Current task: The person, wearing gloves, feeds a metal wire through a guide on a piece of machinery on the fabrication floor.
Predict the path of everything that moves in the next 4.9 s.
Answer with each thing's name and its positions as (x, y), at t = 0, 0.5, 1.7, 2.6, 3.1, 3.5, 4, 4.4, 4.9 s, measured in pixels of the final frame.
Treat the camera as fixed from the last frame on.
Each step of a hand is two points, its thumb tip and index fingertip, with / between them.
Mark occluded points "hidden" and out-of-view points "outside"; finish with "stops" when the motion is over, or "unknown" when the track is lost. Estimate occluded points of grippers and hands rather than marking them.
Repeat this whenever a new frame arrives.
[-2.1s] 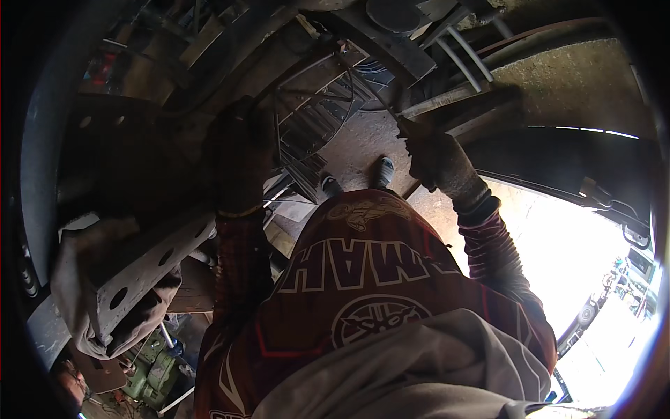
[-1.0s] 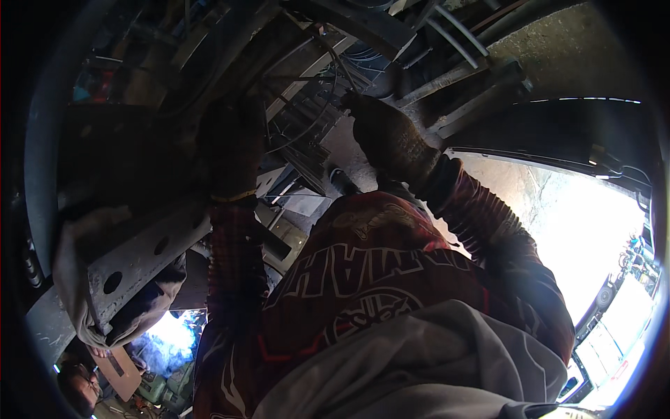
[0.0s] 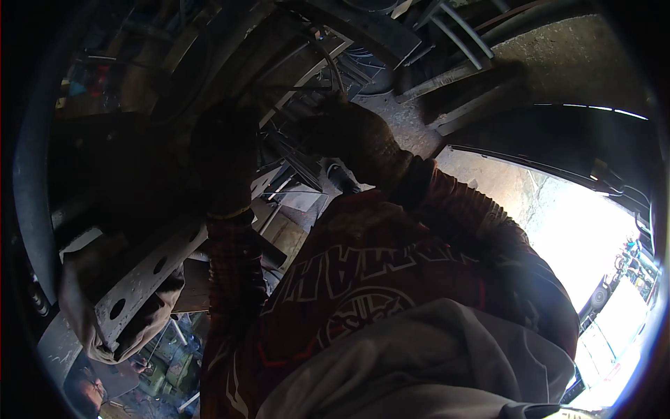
curved metal wire rod: (341, 90) (338, 89) (327, 66) (356, 89) (370, 117) (387, 98) (381, 99) (377, 100) (373, 98)
left hand: (251, 112)/(236, 104) (253, 119)/(235, 108) (249, 112)/(234, 103) (357, 113)/(345, 98) (356, 160)/(357, 146) (412, 146)/(396, 122) (403, 175)/(382, 164) (385, 183)/(378, 171) (378, 183)/(373, 173)
right hand: (318, 129)/(301, 112) (331, 103)/(305, 105) (337, 62)/(302, 83) (343, 121)/(339, 112) (388, 152)/(376, 113) (398, 110)/(388, 112) (389, 113)/(381, 116) (384, 131)/(372, 113) (380, 141)/(364, 105)

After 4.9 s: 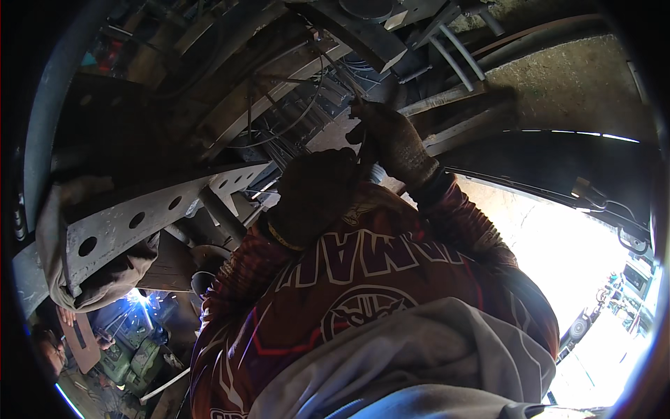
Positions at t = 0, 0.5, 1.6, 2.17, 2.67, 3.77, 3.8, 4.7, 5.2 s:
curved metal wire rod: (358, 97) (357, 97) (328, 83) (324, 74) (330, 97) (329, 84) (328, 84) (325, 81) (317, 78)
left hand: (354, 176)/(349, 165) (354, 175)/(349, 165) (289, 181)/(296, 167) (298, 158)/(297, 137) (315, 139)/(307, 102) (305, 128)/(318, 98) (305, 128)/(318, 97) (300, 141)/(295, 113) (295, 134)/(286, 118)
right hand: (361, 139)/(351, 105) (362, 146)/(351, 107) (344, 75)/(302, 87) (343, 64)/(303, 82) (330, 67)/(306, 79) (327, 96)/(304, 97) (327, 97)/(304, 96) (306, 128)/(298, 105) (302, 122)/(295, 123)

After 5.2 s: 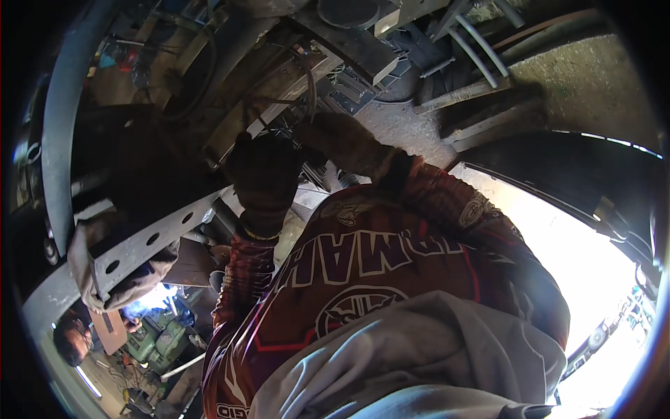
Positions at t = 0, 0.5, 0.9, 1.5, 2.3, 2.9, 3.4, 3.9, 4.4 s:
curved metal wire rod: (313, 92) (312, 77) (316, 76) (312, 76) (312, 83) (316, 74) (386, 37) (457, 65) (439, 56)
left hand: (296, 149)/(285, 136) (311, 142)/(298, 125) (304, 147)/(298, 126) (312, 140)/(298, 116) (308, 137)/(299, 124) (321, 144)/(305, 118) (291, 68)/(244, 41) outside outside
right hand: (298, 142)/(295, 139) (307, 118)/(298, 118) (303, 136)/(295, 115) (306, 111)/(307, 123) (300, 129)/(293, 121) (314, 107)/(323, 120) (360, 103)/(357, 114) (423, 122)/(418, 125) (411, 110)/(406, 114)

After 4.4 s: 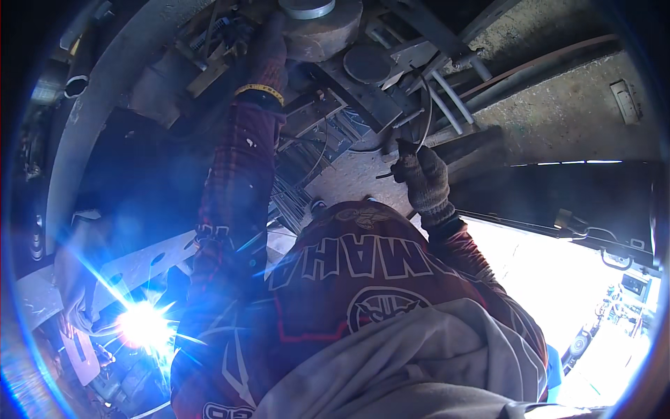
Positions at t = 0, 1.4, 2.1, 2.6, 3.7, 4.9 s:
curved metal wire rod: (429, 110) (426, 120) (445, 130) (428, 136) (363, 157) (333, 151)
left hand: (275, 11)/(273, 17) (288, 13)/(285, 17) (402, 147)/(396, 111) (387, 204)/(388, 175) (349, 222)/(348, 203) (276, 211)/(279, 192)
right hand: (405, 154)/(399, 158) (404, 166)/(396, 170) (421, 176)/(410, 170) (408, 179)/(396, 170) (355, 184)/(346, 170) (320, 184)/(307, 186)

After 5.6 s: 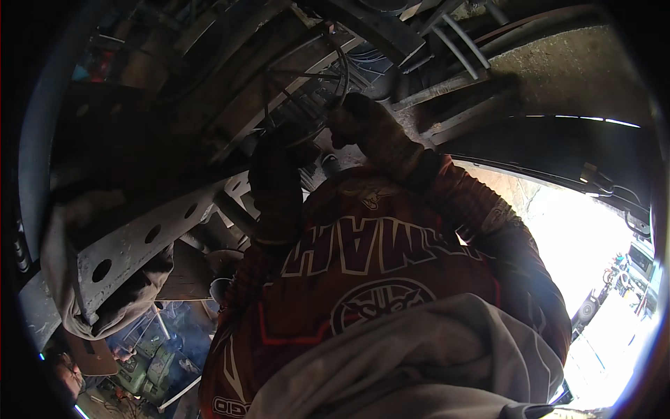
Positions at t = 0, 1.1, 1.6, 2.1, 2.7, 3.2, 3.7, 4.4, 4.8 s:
curved metal wire rod: (344, 89) (338, 82) (336, 81) (354, 76) (357, 70) (355, 70) (347, 71) (344, 71) (344, 77)
left hand: (284, 160)/(273, 136) (236, 104)/(213, 100) (233, 103)/(212, 90) (236, 94)/(235, 74) (350, 151)/(345, 121) (340, 145)/(341, 122) (326, 132)/(322, 123) (322, 131)/(317, 126) (323, 128)/(310, 114)
right hand: (318, 124)/(322, 120) (302, 130)/(307, 104) (303, 119)/(302, 112) (338, 119)/(327, 94) (348, 91)/(342, 83) (350, 104)/(337, 86) (340, 111)/(335, 95) (349, 71)/(333, 90) (330, 95)/(316, 98)

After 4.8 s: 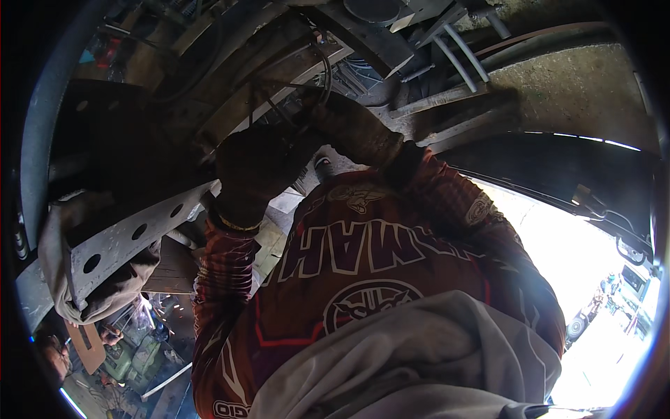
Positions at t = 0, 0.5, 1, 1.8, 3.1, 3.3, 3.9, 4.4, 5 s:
curved metal wire rod: (328, 89) (326, 84) (325, 84) (329, 88) (325, 71) (324, 74) (325, 80) (364, 101) (436, 45)
left hand: (305, 139)/(293, 124) (285, 133)/(272, 136) (285, 131)/(274, 129) (320, 125)/(306, 119) (311, 119)/(292, 131) (305, 122)/(286, 134) (306, 116)/(291, 121) (305, 128)/(293, 133) (332, 0)/(403, 42)
right hand: (312, 108)/(301, 109) (301, 100)/(298, 114) (299, 100)/(294, 107) (320, 94)/(309, 113) (310, 96)/(300, 108) (308, 95)/(302, 114) (305, 92)/(299, 108) (378, 104)/(369, 77) (538, 129)/(517, 97)

